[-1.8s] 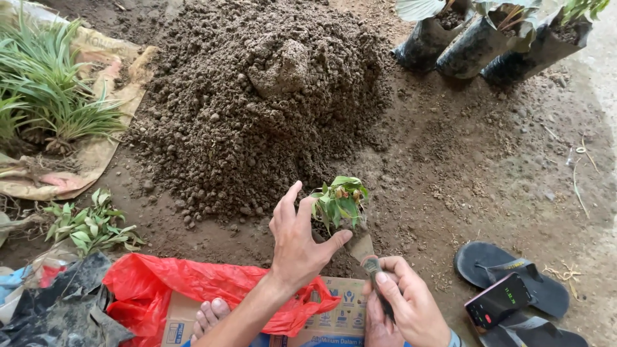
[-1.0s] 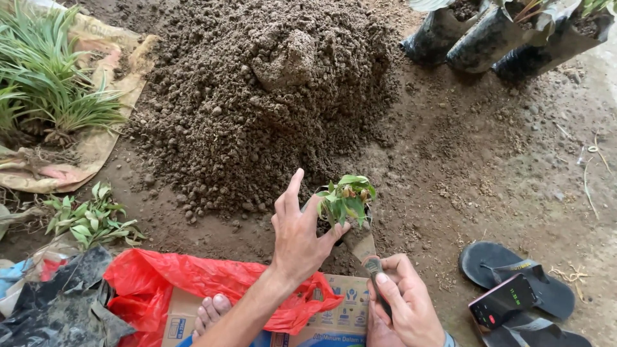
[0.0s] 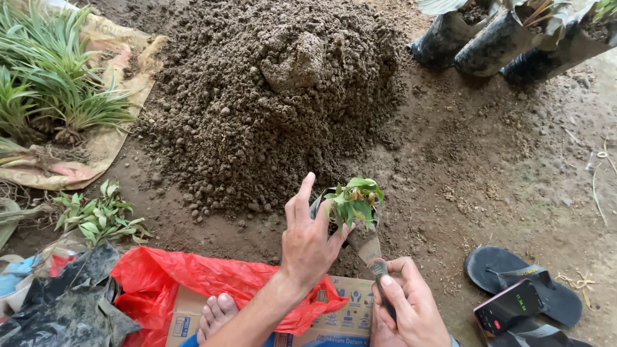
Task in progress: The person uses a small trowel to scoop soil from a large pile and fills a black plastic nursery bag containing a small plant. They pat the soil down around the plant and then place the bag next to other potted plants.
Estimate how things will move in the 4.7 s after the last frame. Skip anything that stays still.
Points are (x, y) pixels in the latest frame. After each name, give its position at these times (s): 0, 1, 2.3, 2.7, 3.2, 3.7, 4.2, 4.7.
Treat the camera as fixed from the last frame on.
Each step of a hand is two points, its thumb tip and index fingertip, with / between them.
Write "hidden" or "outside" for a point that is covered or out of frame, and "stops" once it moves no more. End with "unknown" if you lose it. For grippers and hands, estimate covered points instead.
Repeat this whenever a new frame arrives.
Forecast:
small trowel with red and black handle: (375, 260) (376, 259) (371, 257) (369, 257) (371, 259) (387, 233) (396, 252) (392, 249)
left hand: (353, 219)/(333, 203) (364, 245)/(334, 201) (359, 235)/(333, 197) (357, 229)/(332, 198) (351, 217)/(326, 183) (330, 212)/(335, 199) (341, 217)/(333, 220) (335, 210)/(334, 202)
right hand: (385, 277)/(381, 278) (386, 276)/(379, 275) (382, 276)/(376, 274) (380, 275)/(374, 273) (380, 280)/(376, 276) (389, 248)/(387, 240) (402, 264)/(401, 258) (403, 263)/(402, 258)

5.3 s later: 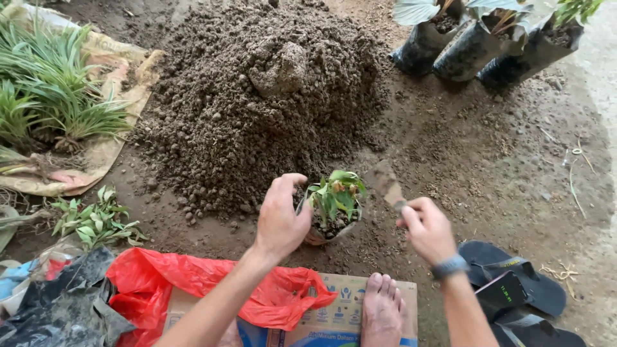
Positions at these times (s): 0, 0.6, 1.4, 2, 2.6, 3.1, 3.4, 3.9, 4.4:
small trowel with red and black handle: (394, 197) (377, 195) stops
black nursery bag with small green and orange plant: (332, 216) (328, 214) (412, 157) (560, 99) (558, 84) (549, 87) stops
left hand: (310, 198)/(311, 184) (307, 204)/(298, 213) (387, 136)/(366, 152) (545, 81)/(530, 98) (551, 65)/(535, 83) (516, 112)/(493, 120) (426, 158)/(418, 160) (290, 192)/(271, 211) (269, 200)/(259, 205)
right hand: (405, 209)/(401, 208) (350, 193)/(349, 205) (441, 138)/(444, 164) (580, 95)/(574, 113) (578, 80)/(572, 91) (529, 107)/(521, 124) (432, 155)/(432, 164) (295, 207)/(317, 212) (300, 202)/(294, 182)

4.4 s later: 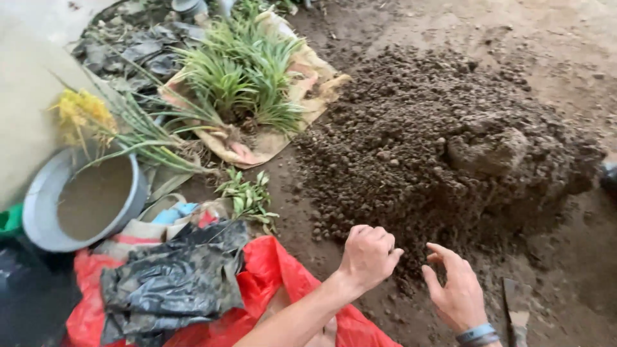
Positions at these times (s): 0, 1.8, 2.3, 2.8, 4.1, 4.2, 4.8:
small trowel with red and black handle: (519, 316) (519, 316) (519, 316) (519, 316) (536, 331) outside (489, 286)
black plastic nursery bag without a plant: (174, 280) (351, 265) (430, 261) (497, 258) (462, 255) (463, 253) (465, 258)
left hand: (401, 251)/(389, 250) (335, 256)/(338, 246) unknown
right hand: (426, 268)/(428, 245) (416, 312)/(407, 298) unknown

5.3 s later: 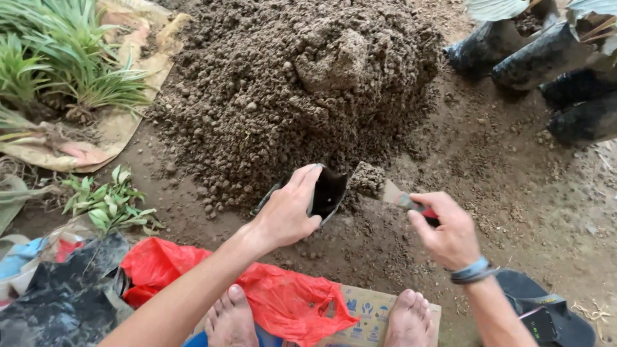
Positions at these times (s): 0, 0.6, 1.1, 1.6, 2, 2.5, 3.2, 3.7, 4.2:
small trowel with red and black handle: (397, 197) (354, 202) (380, 222) (374, 203) (379, 203) (388, 197) (347, 212) (385, 195) (347, 198)
black plastic nursery bag without a plant: (324, 195) (314, 198) (308, 201) (311, 205) (315, 206) (302, 196) (300, 198) (309, 199) (299, 200)
left hand: (318, 218)/(321, 167) (309, 220)/(308, 168) (301, 228)/(302, 170) (310, 231)/(310, 174) (318, 232)/(316, 174) (296, 223)/(288, 167) (296, 228)/(286, 171) (305, 229)/(299, 171) (293, 223)/(283, 168)
right hand: (412, 211)/(411, 198) (378, 217)/(372, 204) (391, 233)/(390, 222) (384, 214)/(383, 203) (398, 214)/(398, 202) (408, 214)/(405, 200) (357, 223)/(357, 213) (401, 210)/(400, 197) (371, 209)/(365, 198)

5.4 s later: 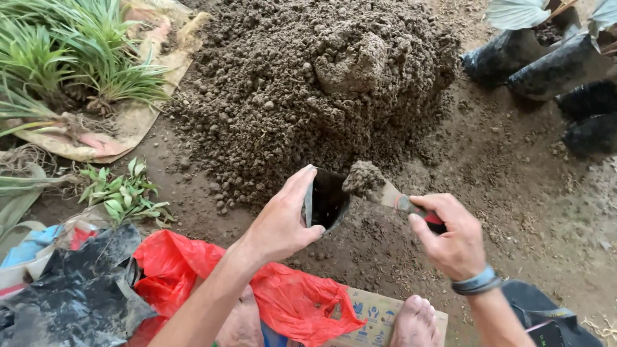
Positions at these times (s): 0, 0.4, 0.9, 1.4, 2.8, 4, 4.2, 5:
small trowel with red and black handle: (395, 199) (340, 205) (427, 217) (385, 196) (387, 241) (356, 212) (380, 199) (396, 219)
black plastic nursery bag without a plant: (327, 200) (325, 205) (326, 201) (330, 204) (318, 185) (301, 219) (306, 214) (298, 209)
left hand: (322, 231)/(314, 169) (320, 232)/(316, 172) (320, 230)/(313, 170) (323, 229)/(317, 169) (300, 224)/(297, 143) (285, 247)/(287, 184) (291, 240)/(292, 178) (287, 232)/(281, 173)
right hand: (411, 215)/(412, 203) (361, 216)/(357, 208) (437, 230)/(440, 219) (391, 205)/(393, 194) (401, 255)/(398, 241) (363, 225)/(367, 213) (390, 217)/(393, 200) (401, 233)/(407, 221)

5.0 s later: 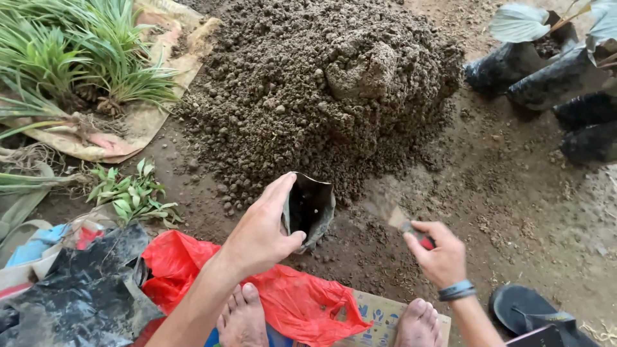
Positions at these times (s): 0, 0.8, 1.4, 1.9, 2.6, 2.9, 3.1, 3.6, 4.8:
small trowel with red and black handle: (402, 223) (372, 211) (340, 209) (388, 216) (381, 202) (342, 211) (337, 205) (366, 230) (324, 223)
left hand: (299, 233)/(293, 175) (298, 227)/(297, 177) (297, 228)/(297, 176) (301, 222)/(304, 176) (292, 223)/(298, 182) (299, 230)/(300, 178) (296, 228)/(291, 175) (289, 231)/(298, 181) (311, 238)/(304, 184)
right hand: (407, 237)/(412, 225) (381, 226)/(385, 214) (362, 223)/(361, 217) (394, 227)/(399, 217) (390, 218)/(393, 203) (356, 222)/(355, 212) (355, 221)/(355, 210) (371, 242)/(375, 234) (340, 225)/(343, 229)

